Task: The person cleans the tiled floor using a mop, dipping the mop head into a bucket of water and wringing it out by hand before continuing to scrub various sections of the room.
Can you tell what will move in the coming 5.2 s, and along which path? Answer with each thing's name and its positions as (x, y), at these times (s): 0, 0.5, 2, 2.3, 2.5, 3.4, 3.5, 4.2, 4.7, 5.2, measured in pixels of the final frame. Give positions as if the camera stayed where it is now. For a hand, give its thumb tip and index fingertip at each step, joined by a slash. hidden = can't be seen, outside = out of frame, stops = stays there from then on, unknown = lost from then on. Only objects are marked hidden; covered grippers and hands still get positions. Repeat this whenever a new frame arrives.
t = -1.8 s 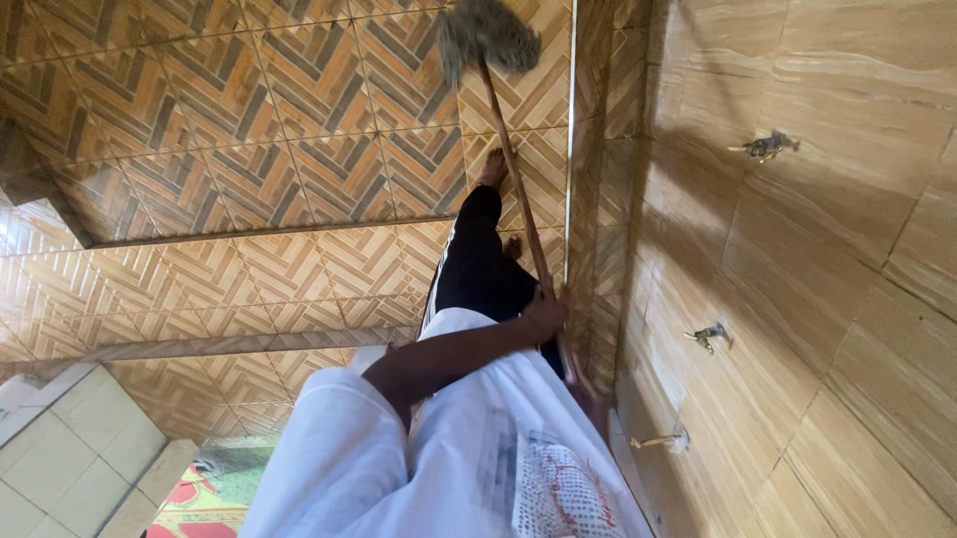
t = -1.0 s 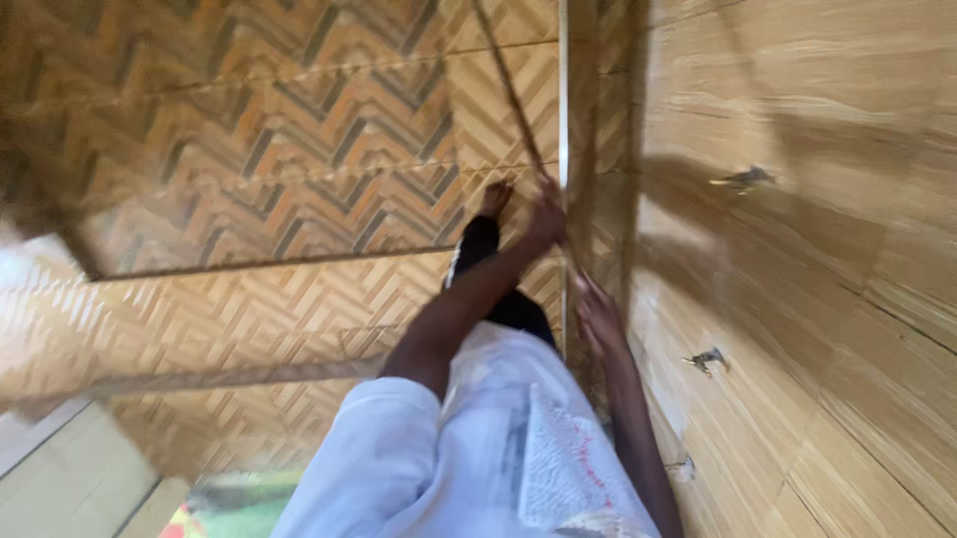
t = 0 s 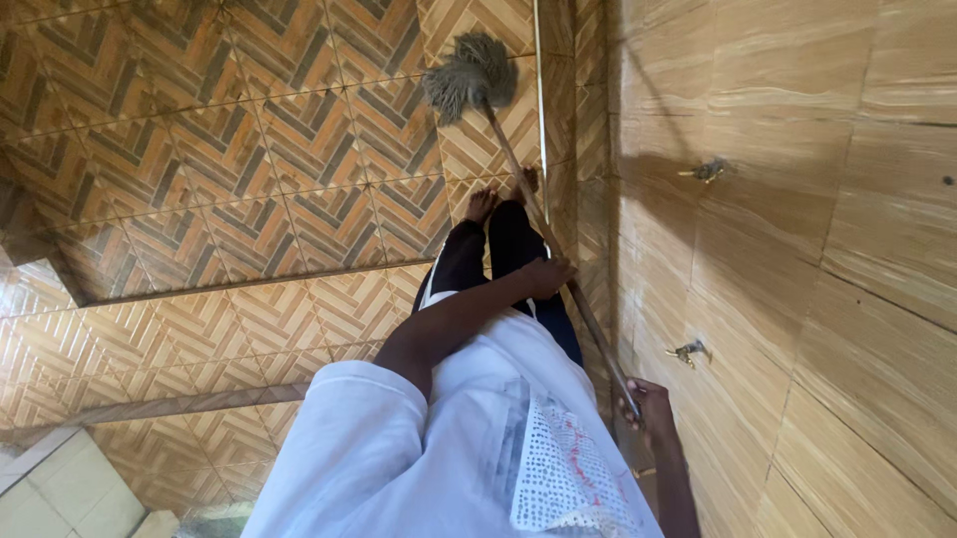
grey string mop with wooden handle: (528, 194) (525, 185) outside outside outside outside outside (541, 149) outside outside
left hand: (555, 294)/(575, 274) (567, 296)/(571, 270) (555, 65)/(553, 37) (556, 66)/(553, 31) (588, 158)/(573, 126) outside (544, 23)/(543, 14) (573, 294)/(571, 284) (511, 31)/(512, 17) (540, 79)/(543, 65)
right hand: (632, 383)/(625, 382) (601, 365)/(600, 377) (590, 107)/(581, 107) (575, 89)/(569, 90) (610, 190)/(609, 191) outside (563, 57)/(570, 57) (600, 357)/(608, 337) (523, 69)/(526, 61) (562, 99)/(573, 98)

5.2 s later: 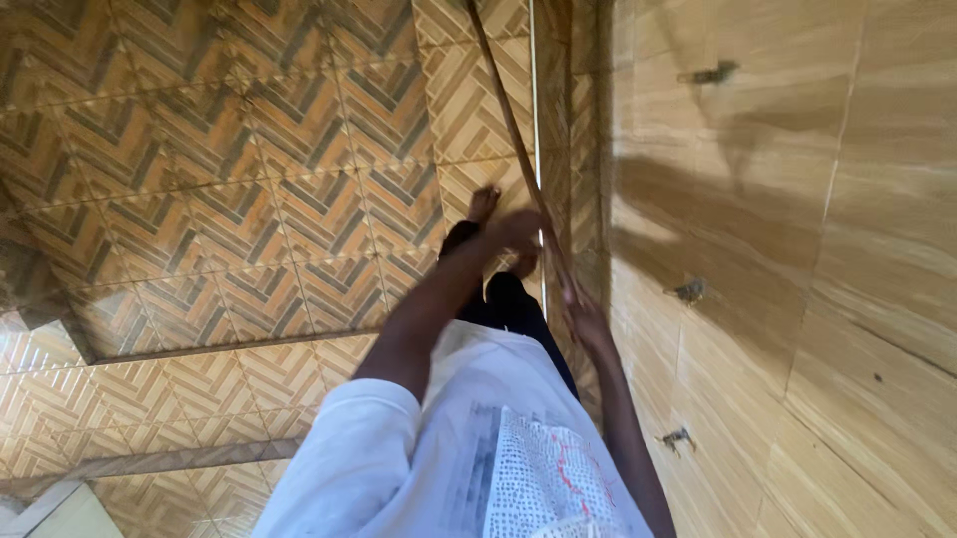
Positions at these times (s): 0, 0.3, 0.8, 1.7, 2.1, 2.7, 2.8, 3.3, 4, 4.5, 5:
grey string mop with wooden handle: (514, 134) (531, 242) (540, 226) (482, 72) (444, 13) outside outside (497, 66) outside (502, 90) outside
left hand: (543, 252)/(545, 237) (562, 344)/(568, 338) (550, 269)/(554, 263) (518, 180)/(518, 145) (494, 164)/(497, 135) (481, 24)/outside (492, 71)/(499, 46) (521, 240)/(540, 214) (509, 32)/(504, 24) (511, 241)/(529, 239) (489, 139)/(515, 114)
right hand: (563, 292)/(572, 279) (603, 435)/(605, 425) (637, 443)/(639, 416) (526, 212)/(531, 184) (493, 188)/(499, 172) outside/(497, 0) (497, 55)/(508, 59) (539, 278)/(545, 267) (490, 47)/(503, 6) (528, 288)/(536, 276) (505, 157)/(512, 152)

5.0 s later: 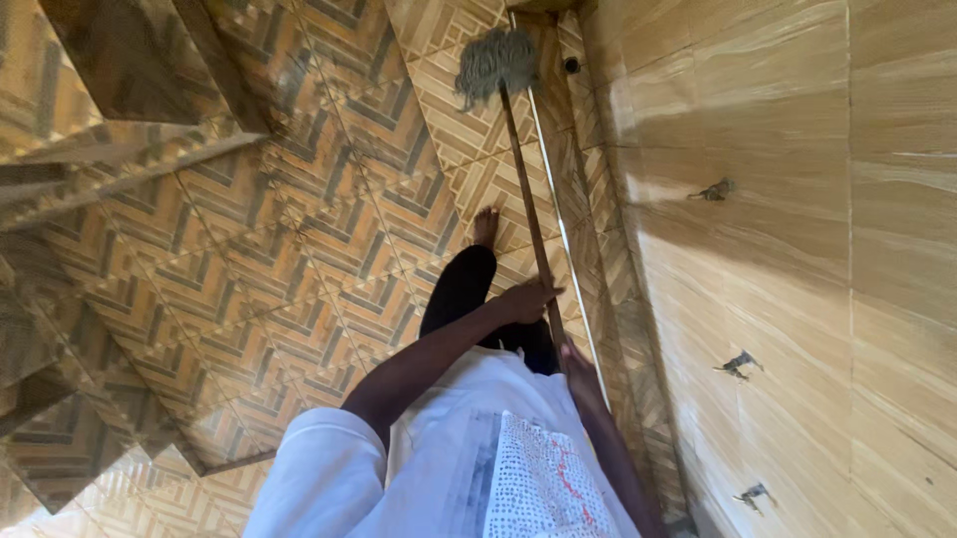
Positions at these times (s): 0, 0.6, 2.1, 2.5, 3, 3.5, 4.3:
grey string mop with wooden handle: (525, 187) (486, 150) outside outside outside outside outside
left hand: (542, 311)/(560, 286) (442, 243)/(477, 239) outside outside outside outside outside
right hand: (564, 347)/(567, 333) (464, 212)/(455, 208) outside outside outside outside outside

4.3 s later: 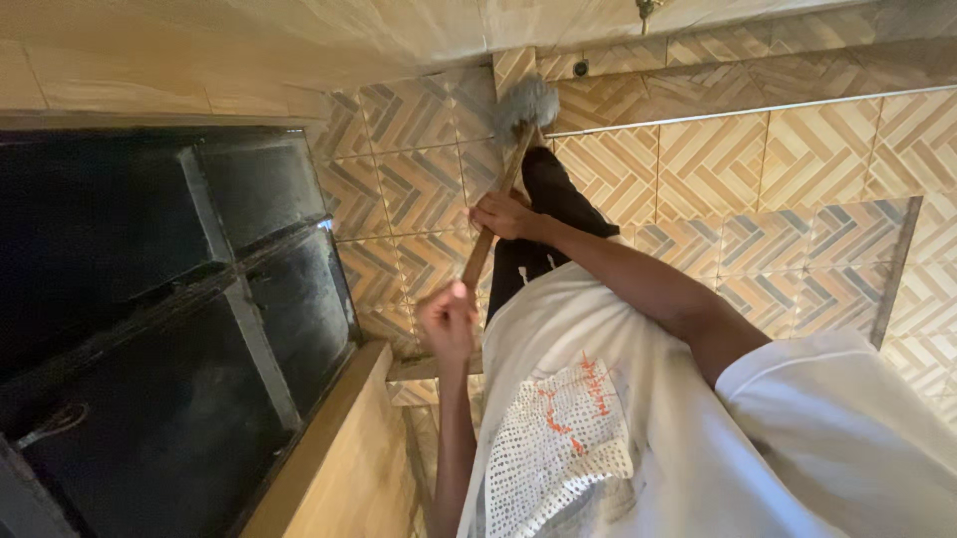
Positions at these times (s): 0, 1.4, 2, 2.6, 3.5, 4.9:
grey string mop with wooden handle: (508, 176) (544, 69) (600, 73) (878, 223) (935, 269) (745, 232)
left hand: (455, 282)/(466, 310) (584, 86)/(586, 132) outside/(568, 46) outside/(870, 449) (930, 304)/(851, 287) (642, 255)/(643, 253)
right hand: (476, 219)/(483, 222) (511, 88)/(521, 113) (516, 86)/(520, 85) (736, 201)/(690, 226) (924, 289)/(883, 281) (641, 258)/(644, 270)

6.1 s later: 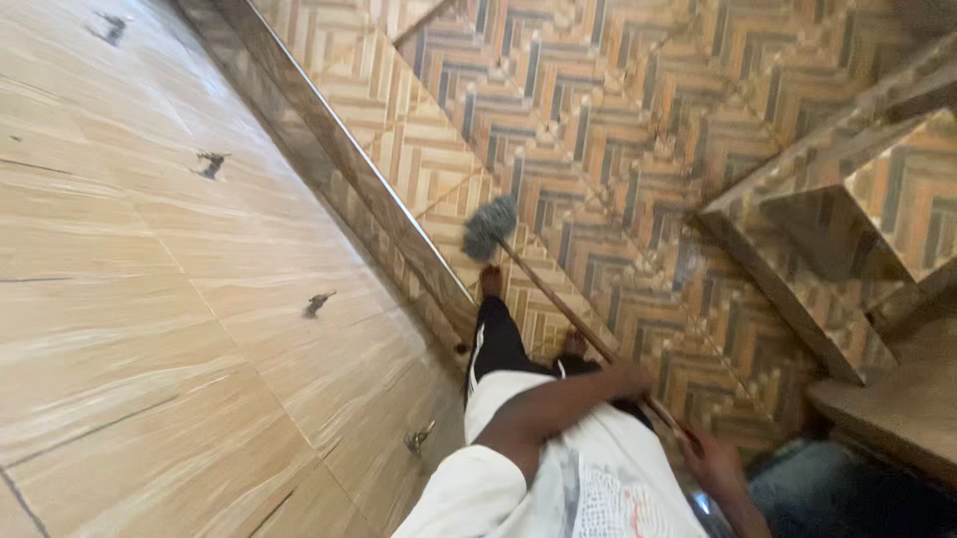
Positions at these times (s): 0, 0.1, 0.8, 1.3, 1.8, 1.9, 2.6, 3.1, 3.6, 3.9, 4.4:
grey string mop with wooden handle: (561, 306) (515, 272) (428, 185) (451, 190) (378, 38) (351, 3) (344, 8) outside outside outside outside
left hand: (626, 389)/(624, 385) (582, 348)/(583, 345) (502, 242)/(495, 231) (491, 235)/(487, 233) (408, 153)/(407, 156) (404, 130)/(405, 133) (346, 40)/(350, 48) outside/(249, 1) outside outside outside
right hand: (666, 432)/(669, 416) (604, 376)/(612, 358) (514, 280)/(523, 269) (576, 311)/(583, 318) (421, 75)/(429, 90) (403, 52)/(409, 51) (419, 63)/(428, 57) outside outside outside outside

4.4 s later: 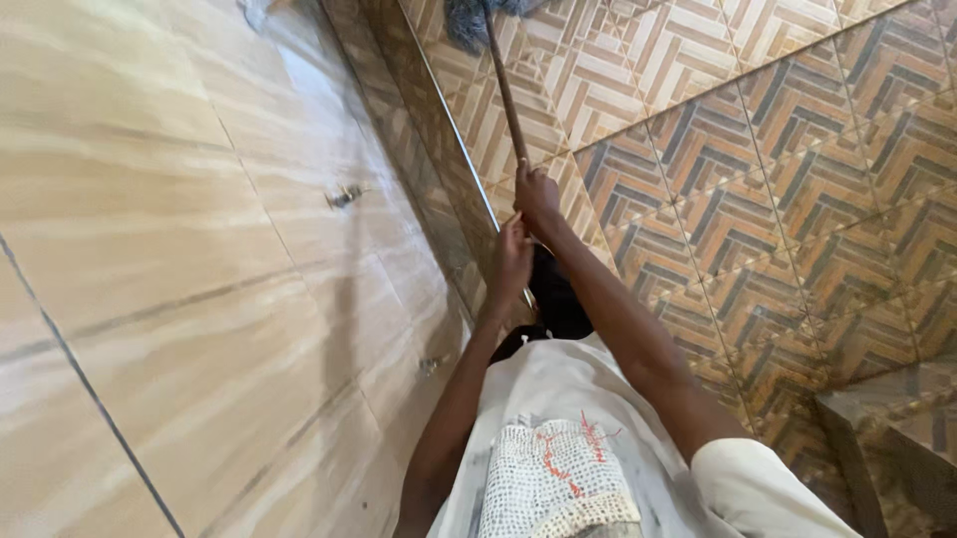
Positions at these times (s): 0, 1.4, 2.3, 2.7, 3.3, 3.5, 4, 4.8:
grey string mop with wooden handle: (505, 93) outside outside outside outside outside outside outside
left hand: (527, 231)/(516, 210) outside outside outside outside outside outside outside
right hand: (525, 172)/(532, 173) outside outside outside outside outside outside outside

